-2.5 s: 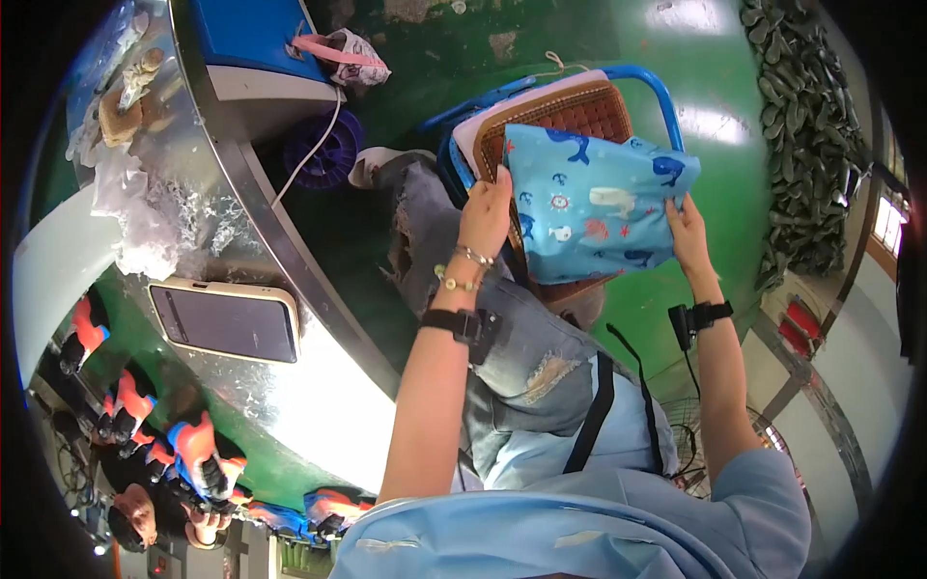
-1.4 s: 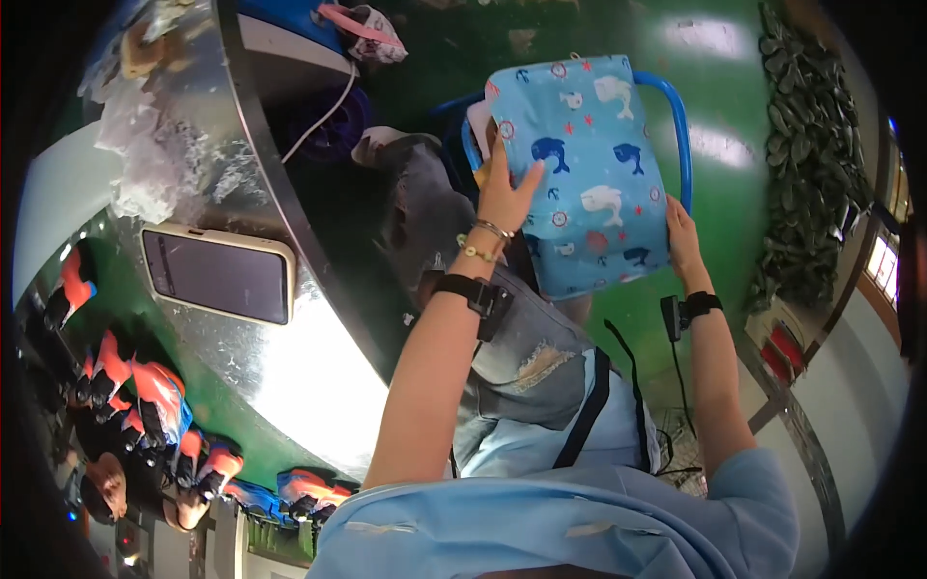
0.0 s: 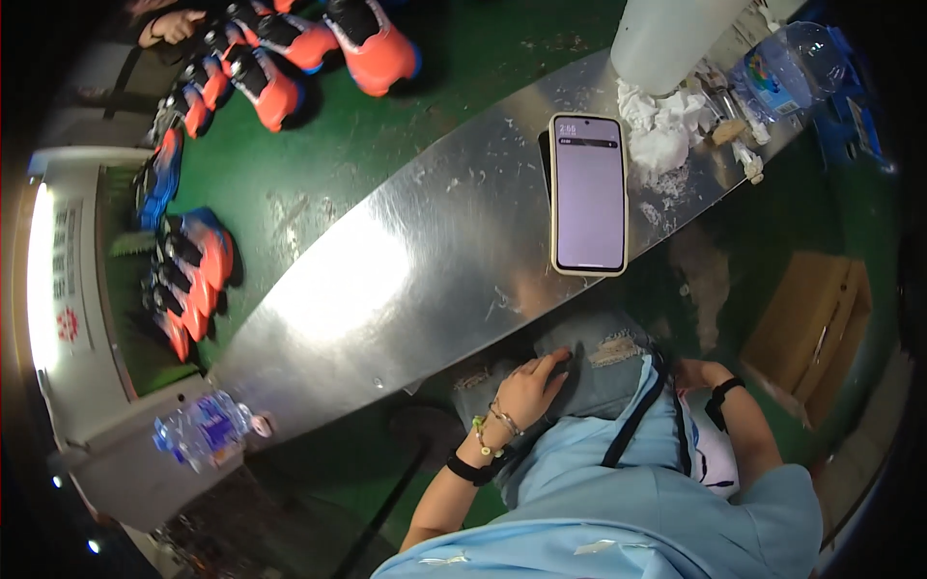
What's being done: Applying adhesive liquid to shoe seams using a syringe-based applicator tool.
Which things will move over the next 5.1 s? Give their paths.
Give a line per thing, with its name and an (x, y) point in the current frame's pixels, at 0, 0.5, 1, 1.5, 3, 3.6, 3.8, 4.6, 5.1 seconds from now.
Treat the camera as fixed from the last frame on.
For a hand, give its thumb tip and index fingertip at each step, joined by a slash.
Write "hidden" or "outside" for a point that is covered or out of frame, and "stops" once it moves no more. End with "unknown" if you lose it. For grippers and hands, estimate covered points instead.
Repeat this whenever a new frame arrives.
glue syringe with padded grip: (729, 132) (729, 132) (729, 132) (729, 132) (729, 132) (729, 132) (721, 135) (717, 231) (701, 227)
coral and blue sneaker: (372, 46) (372, 46) (372, 46) (372, 46) (372, 46) (372, 46) (372, 46) (335, 59) (348, 269)
left hand: (558, 379)/(561, 353) (464, 429)/(451, 417) (501, 464)/(494, 451) (527, 473)/(519, 460) (479, 420)/(467, 409) (450, 421)/(445, 412) (378, 406)/(388, 396) (323, 94)/(332, 98) (371, 322)/(383, 305)
right hand: (674, 390)/(671, 389) (664, 358)/(662, 349) (665, 328)/(659, 322) (668, 305)/(668, 315) (637, 305)/(632, 306) (735, 187)/(732, 153) (727, 191)/(712, 142) (734, 279)/(713, 254) (731, 245)/(702, 224)

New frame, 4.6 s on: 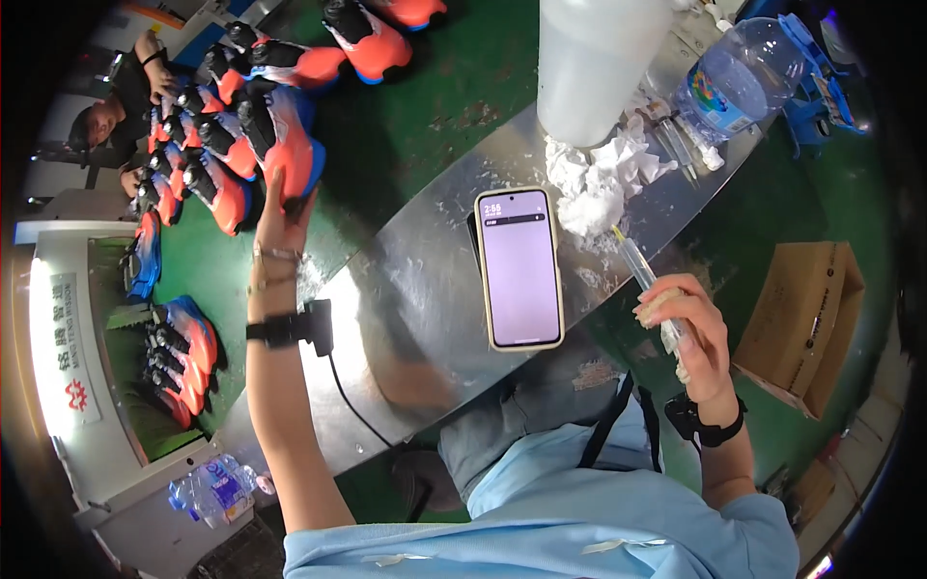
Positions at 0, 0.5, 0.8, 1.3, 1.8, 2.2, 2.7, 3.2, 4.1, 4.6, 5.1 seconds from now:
glue syringe with padded grip: (655, 297) (642, 287) (650, 301) (659, 296) (651, 285) (659, 300) (428, 350) (415, 338) (427, 360) (434, 362) (436, 363)
coral and blue sneaker: (282, 142) (317, 350) (319, 288) (338, 279) (347, 387) (361, 380) (359, 384) (360, 385) (362, 380) stops
left hand: (276, 179)/(287, 177) (342, 395)/(353, 377) (348, 329)/(358, 315) (298, 282)/(286, 223) (350, 405)/(302, 369) (353, 450)/(331, 378) (362, 454)/(342, 394) (369, 458)/(337, 388) (369, 455)/(337, 381) (371, 451)/(337, 378) unknown
right hand: (676, 342)/(655, 316) (674, 306)/(642, 286) (685, 325)/(653, 295) (696, 333)/(664, 291) (688, 312)/(660, 267) (696, 346)/(678, 288) (476, 356)/(461, 372) (449, 305)/(435, 344) (469, 341)/(449, 403) (470, 345)/(454, 408) (468, 356)/(458, 416)

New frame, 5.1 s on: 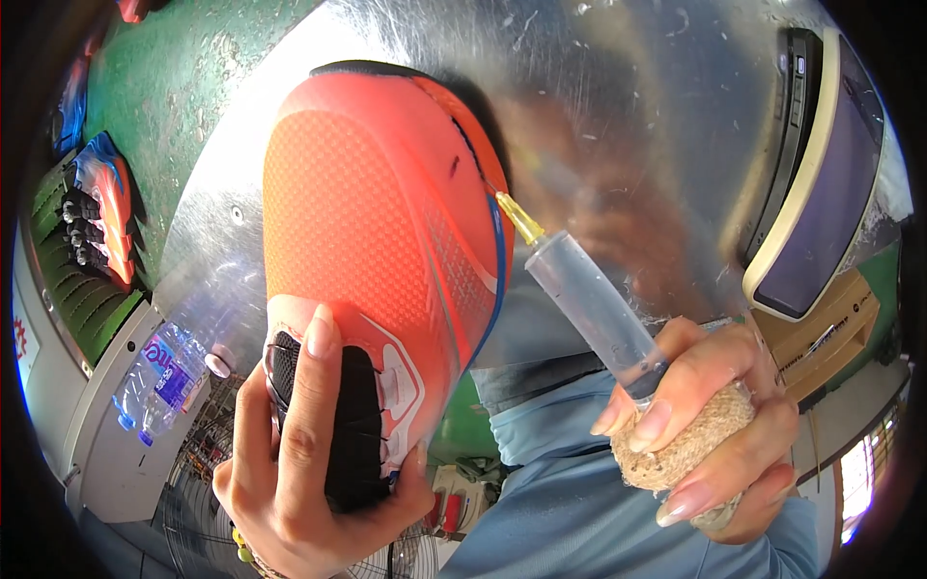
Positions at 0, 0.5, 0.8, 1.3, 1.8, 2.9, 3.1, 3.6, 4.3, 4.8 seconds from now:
glue syringe with padded grip: (640, 369) (779, 336) (891, 295) (745, 329) (687, 302) (675, 329) (666, 330) (724, 343) hidden outside
coral and blue sneaker: (367, 288) (370, 291) (380, 285) (390, 281) (395, 280) (398, 270) (389, 272) (372, 274) (565, 554) (535, 554)
right hand: (794, 472)/(665, 528) (852, 468)/(815, 446) unknown

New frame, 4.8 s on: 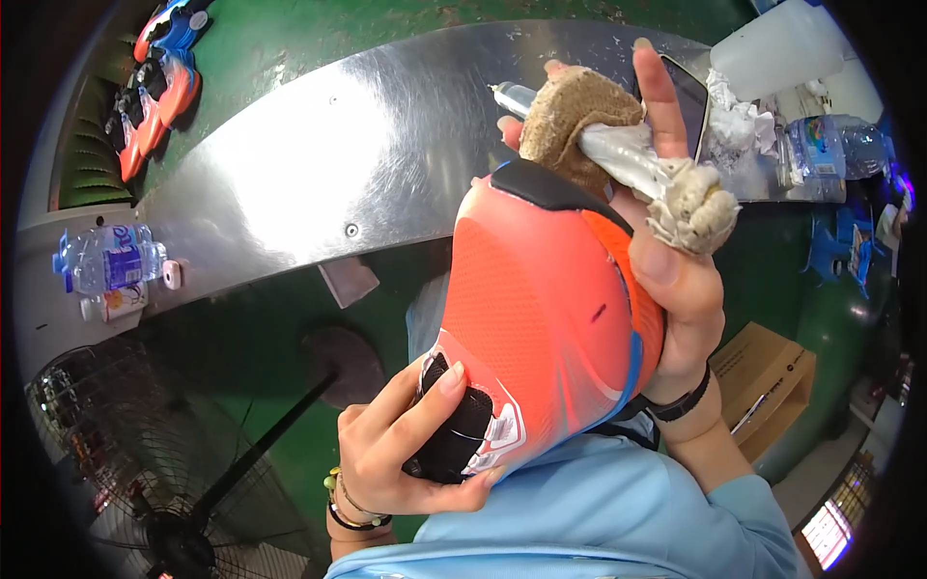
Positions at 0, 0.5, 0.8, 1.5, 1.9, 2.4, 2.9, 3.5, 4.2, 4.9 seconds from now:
glue syringe with padded grip: (594, 138) (602, 145) (613, 158) (642, 166) (626, 178) (630, 168) (658, 168) (676, 154) (674, 178) (686, 182)
coral and blue sneaker: (539, 326) (528, 331) (531, 328) (544, 331) (539, 332) (540, 327) (562, 329) (586, 325) (583, 334) (577, 341)
left hand: (492, 456)/(464, 367) (487, 460)/(467, 374) (488, 459)/(473, 374) (495, 466)/(468, 366) (494, 455)/(479, 364) (496, 448)/(482, 357) (509, 469)/(484, 356) (518, 461)/(503, 351) (508, 449)/(506, 353) (505, 449)/(509, 359)
right hand: (688, 256)/(642, 45) (633, 297)/(665, 52) (623, 257)/(662, 67) (665, 257)/(714, 108) (641, 290)/(692, 97) (637, 272)/(704, 97) (679, 249)/(699, 83) (714, 247)/(692, 94) (694, 242)/(700, 105) (682, 249)/(728, 110)

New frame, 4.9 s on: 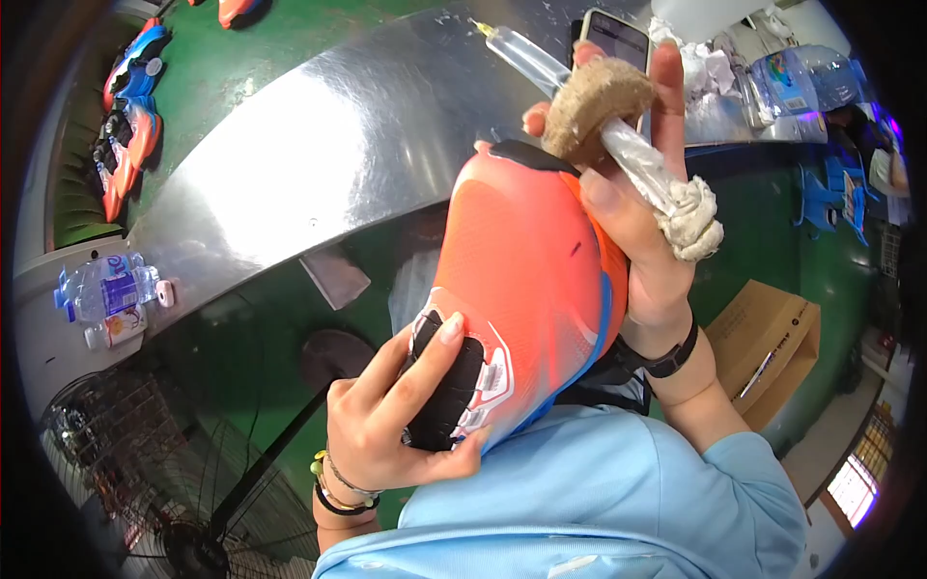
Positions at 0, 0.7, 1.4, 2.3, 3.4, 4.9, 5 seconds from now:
glue syringe with padded grip: (601, 119) outside (750, 72) (691, 47) (747, 145) (735, 156) (732, 154)
coral and blue sneaker: (521, 297) (445, 155) outside outside stops
coral and blue sneaker: hidden outside outside outside (283, 82) (351, 183) (348, 188)
left hand: (475, 418)/(459, 322) (406, 307)/(368, 164) outside outside (223, 126)/(252, 39) (320, 246)/(292, 169) (321, 251)/(292, 173)
right hand: (598, 180)/(645, 45) (503, 22)/outside (789, 122)/(772, 70) (768, 83)/(713, 39) (798, 187)/(762, 130) (788, 196)/(762, 137) (782, 186)/(757, 138)

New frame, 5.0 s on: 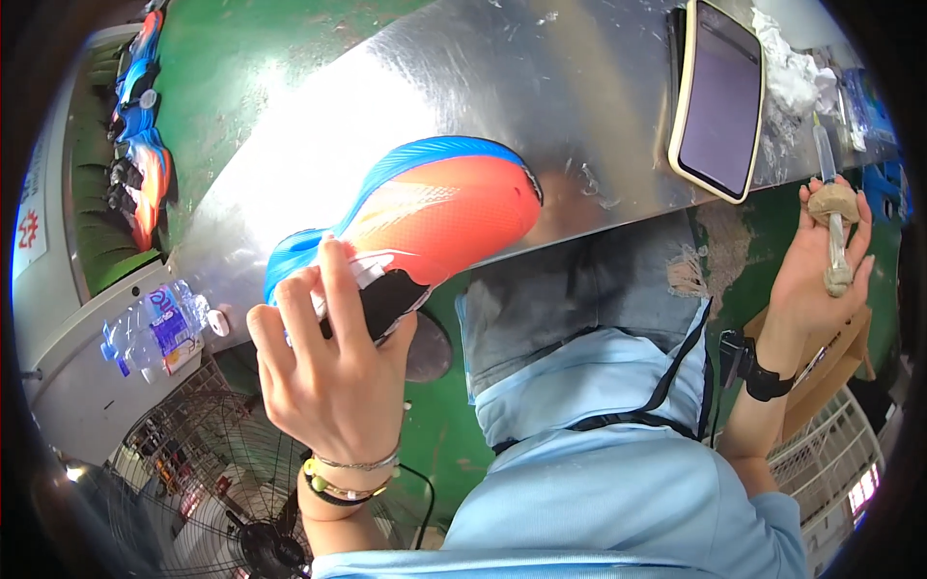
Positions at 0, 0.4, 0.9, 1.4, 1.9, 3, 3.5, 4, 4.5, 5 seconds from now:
glue syringe with padded grip: (833, 203) (825, 214) (728, 334) (641, 309) (616, 318) (609, 323) (615, 318) (618, 334) (614, 335) (618, 328)
coral and blue sneaker: (406, 234) (412, 234) (425, 230) (431, 228) (418, 230) (400, 222) (402, 211) (419, 210) (415, 207) (409, 206)
left hand: (384, 314)/(333, 247) (391, 295)/(337, 220) (396, 298)/(341, 221) (407, 294)/(342, 219) (408, 281)/(338, 228) (412, 283)/(349, 214) (400, 283)/(345, 213) (399, 287)/(344, 215) (394, 284)/(339, 211) (393, 282)/(336, 212)
right hand: (873, 264)/(858, 188) (867, 270)/(851, 196) (791, 484)/(780, 412) (766, 458)/(659, 405) (690, 473)/(611, 397) (663, 393)/(609, 327) (664, 410)/(608, 337) (669, 423)/(618, 356) (673, 443)/(624, 365) (691, 421)/(617, 351)

